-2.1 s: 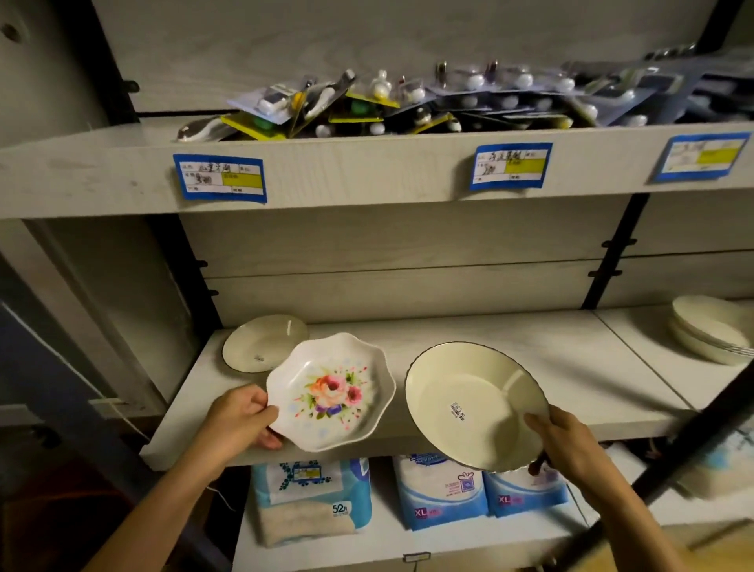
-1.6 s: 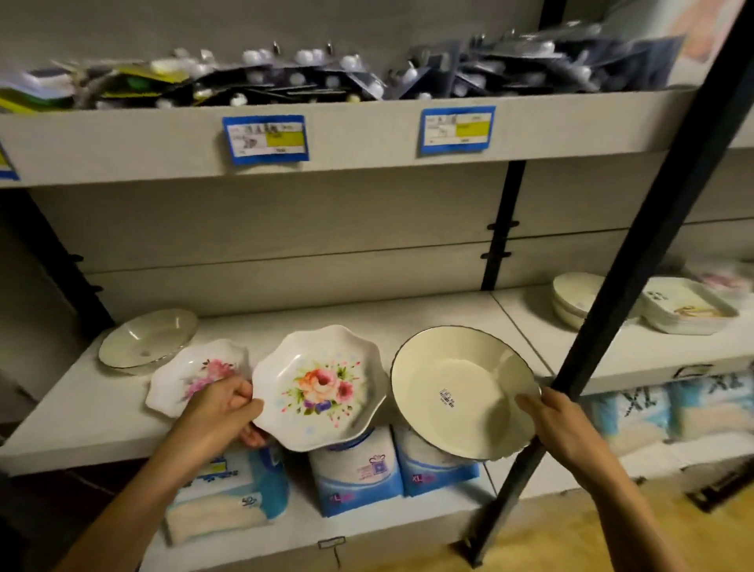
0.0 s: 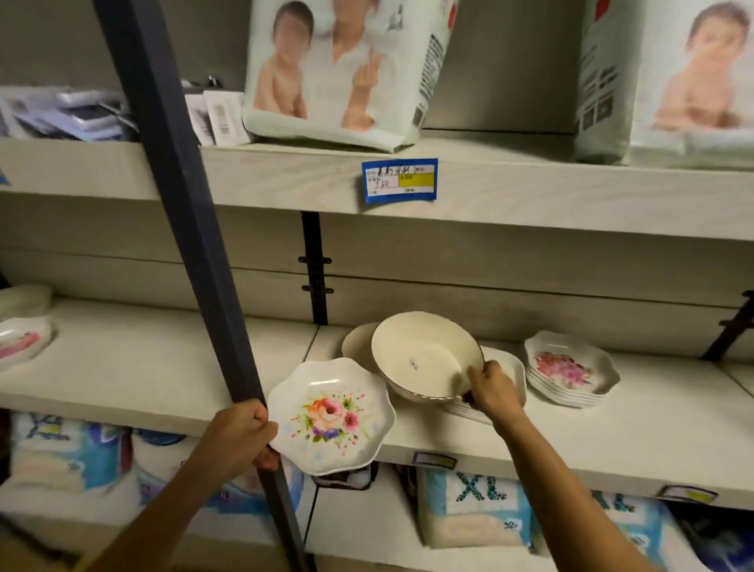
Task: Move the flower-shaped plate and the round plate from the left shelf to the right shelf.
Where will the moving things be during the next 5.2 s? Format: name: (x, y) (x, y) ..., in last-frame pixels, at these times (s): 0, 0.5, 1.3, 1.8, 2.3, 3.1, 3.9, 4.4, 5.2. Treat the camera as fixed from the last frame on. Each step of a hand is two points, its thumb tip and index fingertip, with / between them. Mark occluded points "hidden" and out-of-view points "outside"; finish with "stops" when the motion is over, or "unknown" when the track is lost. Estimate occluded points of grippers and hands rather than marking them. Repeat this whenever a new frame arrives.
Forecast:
flower-shaped plate with multicolored bouquet: (331, 416) (327, 411) (462, 392) (550, 351) (573, 359) stops
round cream plate with dark rim: (426, 355) (384, 348) stops
left hand: (278, 425)/(269, 428) (269, 421)/(266, 429) (412, 387)/(396, 410) (411, 382)/(398, 404) (420, 377)/(410, 397) (426, 369)/(420, 388) (157, 394)/(161, 410) (15, 363)/(23, 375) outside
right hand: (470, 366)/(474, 375) (410, 353)/(423, 360) (514, 415)/(512, 407) (590, 377)/(599, 378) (601, 383)/(621, 391) (547, 385)/(542, 377) (216, 414)/(210, 401) (59, 371)/(63, 363) outside

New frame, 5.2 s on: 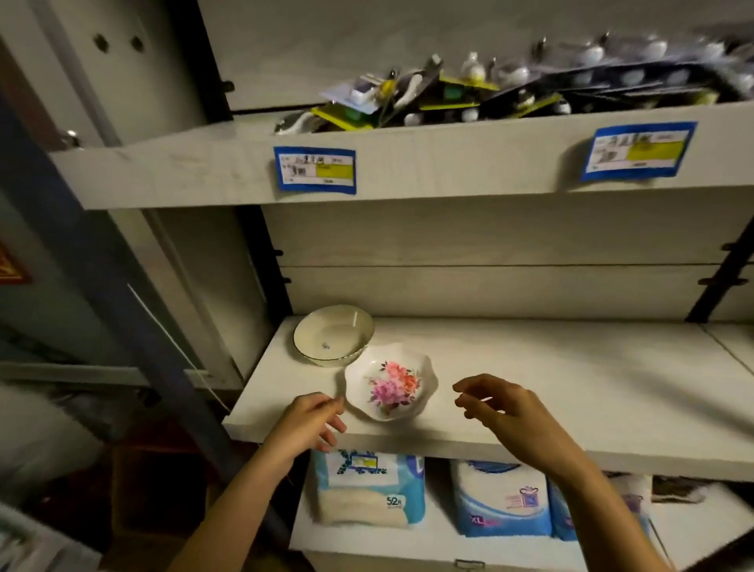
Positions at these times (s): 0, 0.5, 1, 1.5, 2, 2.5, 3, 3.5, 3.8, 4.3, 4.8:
flower-shaped plate with pink and orange roses: (391, 382) (391, 382) (414, 373) (444, 397) (475, 399) (534, 404) outside outside outside outside outside
round cream plate with dark rim: (333, 334) (333, 334) (333, 334) (333, 334) (337, 341) (385, 382) (574, 417) outside outside outside outside
left hand: (342, 399)/(343, 415) (358, 377)/(346, 388) (361, 382)/(371, 383) (333, 342)/(327, 362) (320, 369)/(325, 368) (344, 406)/(349, 403) (541, 453)/(545, 450) outside outside outside outside
right hand: (458, 398)/(448, 388) (457, 398)/(450, 389) (468, 377)/(468, 386) (492, 407)/(485, 413) (525, 413)/(519, 416) (592, 420)/(586, 428) outside outside outside outside outside

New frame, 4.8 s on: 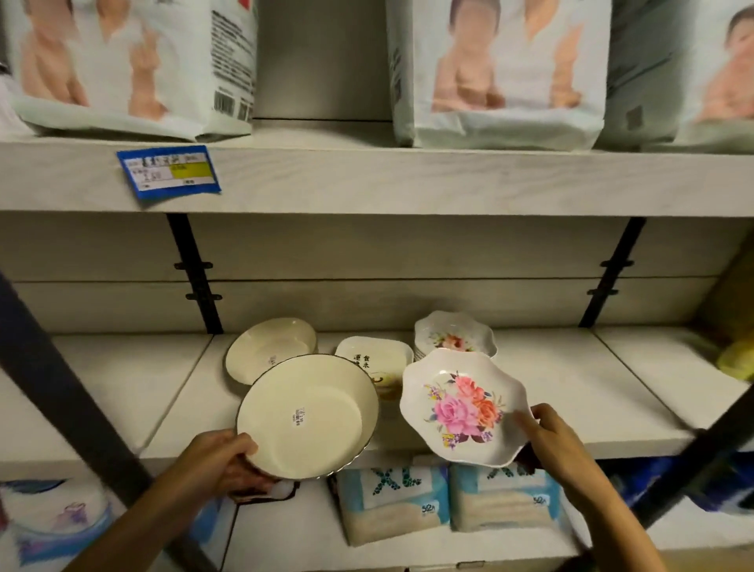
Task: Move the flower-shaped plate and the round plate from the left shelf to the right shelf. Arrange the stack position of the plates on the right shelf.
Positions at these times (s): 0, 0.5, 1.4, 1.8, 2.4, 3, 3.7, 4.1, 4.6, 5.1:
flower-shaped plate with pink and orange roses: (465, 407) (462, 335) (456, 339) stops
round cream plate with dark rim: (307, 416) (329, 389) (354, 387) (288, 342) (261, 345) (266, 352) stops
left hand: (255, 444)/(264, 453) (287, 421)/(297, 426) (307, 417)/(318, 414) (212, 369)/(230, 377) (169, 397)/(182, 401) (150, 415)/(166, 418) (195, 413)/(207, 419) (230, 425)/(238, 428) (300, 407)/(300, 401) (338, 390)/(343, 390)
right hand: (513, 412)/(516, 426) (500, 340)/(499, 357) (400, 388)/(403, 386) (336, 356)/(339, 350) (297, 353)/(317, 350) (294, 357)/(317, 346) (311, 365)/(320, 362) (383, 411)/(372, 412) (408, 399)/(415, 399) (396, 381)/(403, 382)

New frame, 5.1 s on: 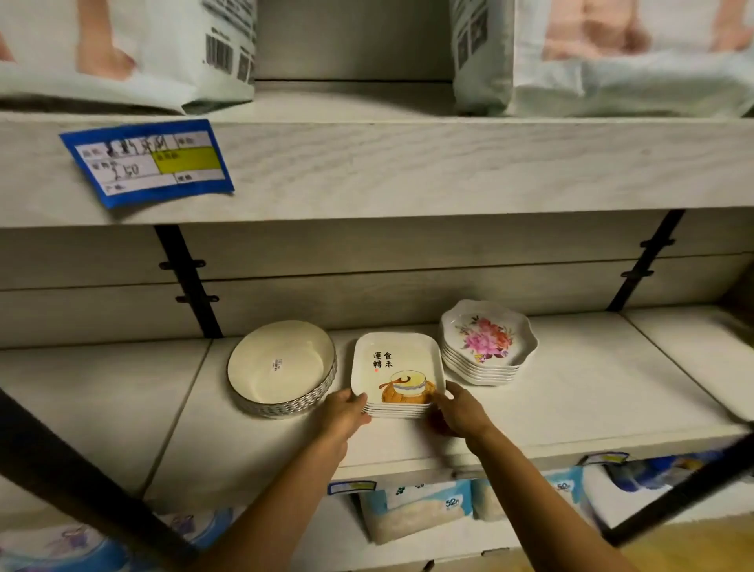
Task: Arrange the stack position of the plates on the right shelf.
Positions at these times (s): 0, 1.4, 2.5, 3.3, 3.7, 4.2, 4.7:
flower-shaped plate with pink and orange roses: (489, 334) (489, 334) (489, 334) (489, 334) (483, 334) (484, 320) (391, 351)
round cream plate with dark rim: (280, 362) (281, 364) (511, 411) (607, 357) stops
stack of round cream plates: (282, 369) (281, 371) (511, 419) (604, 365) stops
stack of flower-shaped plates: (488, 342) (488, 342) (488, 342) (488, 342) (485, 342) (485, 328) (393, 361)
stack of square illustrated plates: (397, 374) (404, 352) stops
left hand: (364, 401)/(368, 399) (244, 394)/(247, 378) (483, 435)/(471, 415) (498, 364)/(475, 373) (470, 352)/(459, 352) (467, 344)/(462, 335) (346, 379)/(354, 371)
right hand: (430, 388)/(434, 386) (311, 379)/(328, 378) (560, 439)/(563, 446) (645, 373)/(664, 384) (510, 324)/(516, 319) (520, 319)/(526, 298) (440, 354)/(447, 343)

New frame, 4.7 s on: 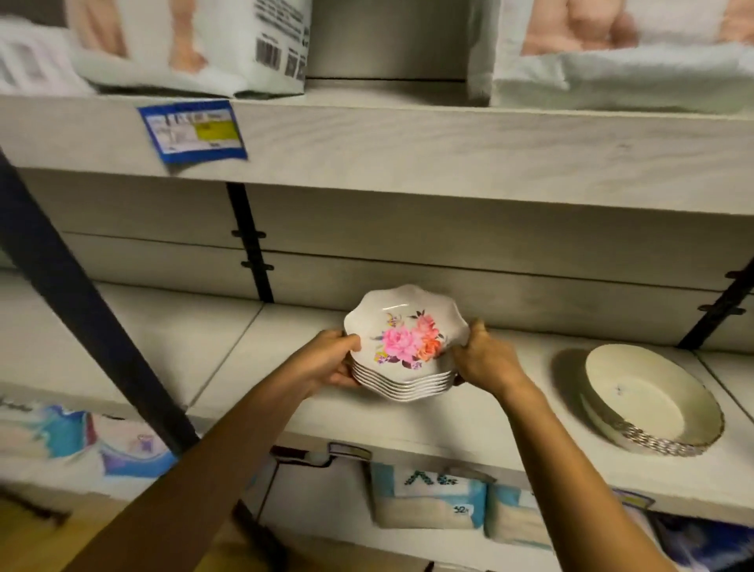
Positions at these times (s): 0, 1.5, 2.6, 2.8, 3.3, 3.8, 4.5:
flower-shaped plate with pink and orange roses: (406, 334) (375, 358) (362, 358) stops
round cream plate with dark rim: (653, 395) (653, 395) (649, 391) (641, 394) (522, 394) stops
stack of round cream plates: (650, 401) (650, 401) (649, 399) (642, 402) (522, 401) stops
stack of flower-shaped plates: (406, 343) (373, 367) (363, 366) stops
stack of square illustrated plates: (423, 340) (423, 340) (423, 340) (423, 340) (423, 340) (458, 335) (446, 339)
left hand: (358, 348)/(368, 344) (336, 353)/(344, 360) (622, 389)/(580, 374) (598, 402)/(576, 375) (481, 401)/(472, 371) (436, 314)/(423, 311) (411, 335)/(406, 341)
right hand: (451, 344)/(463, 337) (400, 372)/(423, 377) (697, 421)/(697, 411) (688, 427)/(686, 421) (562, 427)/(574, 418) (529, 329)/(525, 336) (470, 347)/(477, 341)

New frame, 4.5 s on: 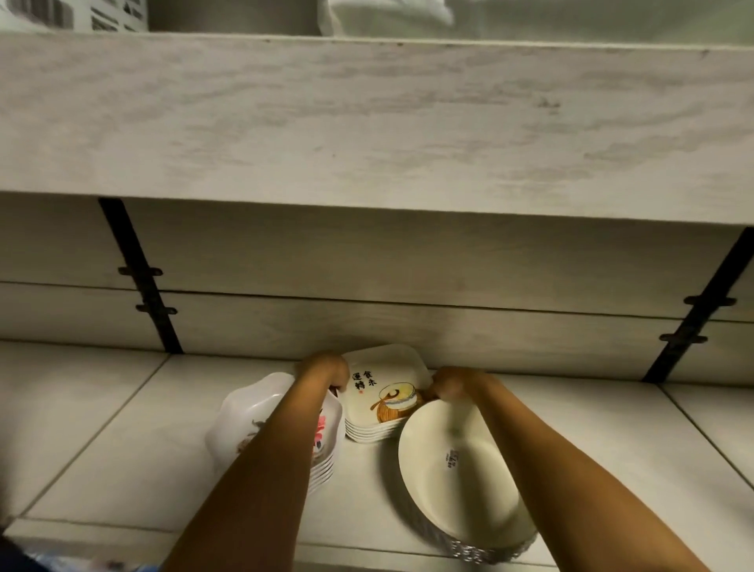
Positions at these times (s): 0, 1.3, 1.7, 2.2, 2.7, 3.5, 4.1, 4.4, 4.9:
flower-shaped plate with pink and orange roses: (257, 422) (257, 422) (257, 422) (257, 422) (257, 422) (257, 422) (257, 422) (271, 430) (252, 428)
round cream plate with dark rim: (467, 474) (467, 474) (467, 474) (467, 474) (467, 474) (427, 455) (420, 455) stops
stack of round cream plates: (467, 481) (467, 481) (467, 481) (467, 481) (467, 481) (426, 466) (420, 465) stops
stack of flower-shaped plates: (273, 436) (273, 436) (273, 436) (273, 436) (273, 436) (273, 436) (273, 436) (273, 443) (251, 441)
stack of square illustrated plates: (384, 390) (565, 361) (644, 457) (624, 487) (631, 487) stops
left hand: (341, 388)/(336, 395) (526, 327)/(516, 353) (604, 476)/(619, 486) (590, 515)/(582, 482) (515, 465)/(519, 443) (369, 480)/(371, 470) (228, 441)/(229, 430) (210, 440)/(198, 428) (207, 454)/(227, 433)
right hand: (413, 399)/(424, 389) (629, 374)/(629, 390) (696, 485)/(702, 499) (687, 511)/(683, 521) (609, 467)/(596, 446) (480, 502)/(491, 478) (391, 485)/(383, 476) (307, 470)/(330, 477) (280, 471)/(288, 475)

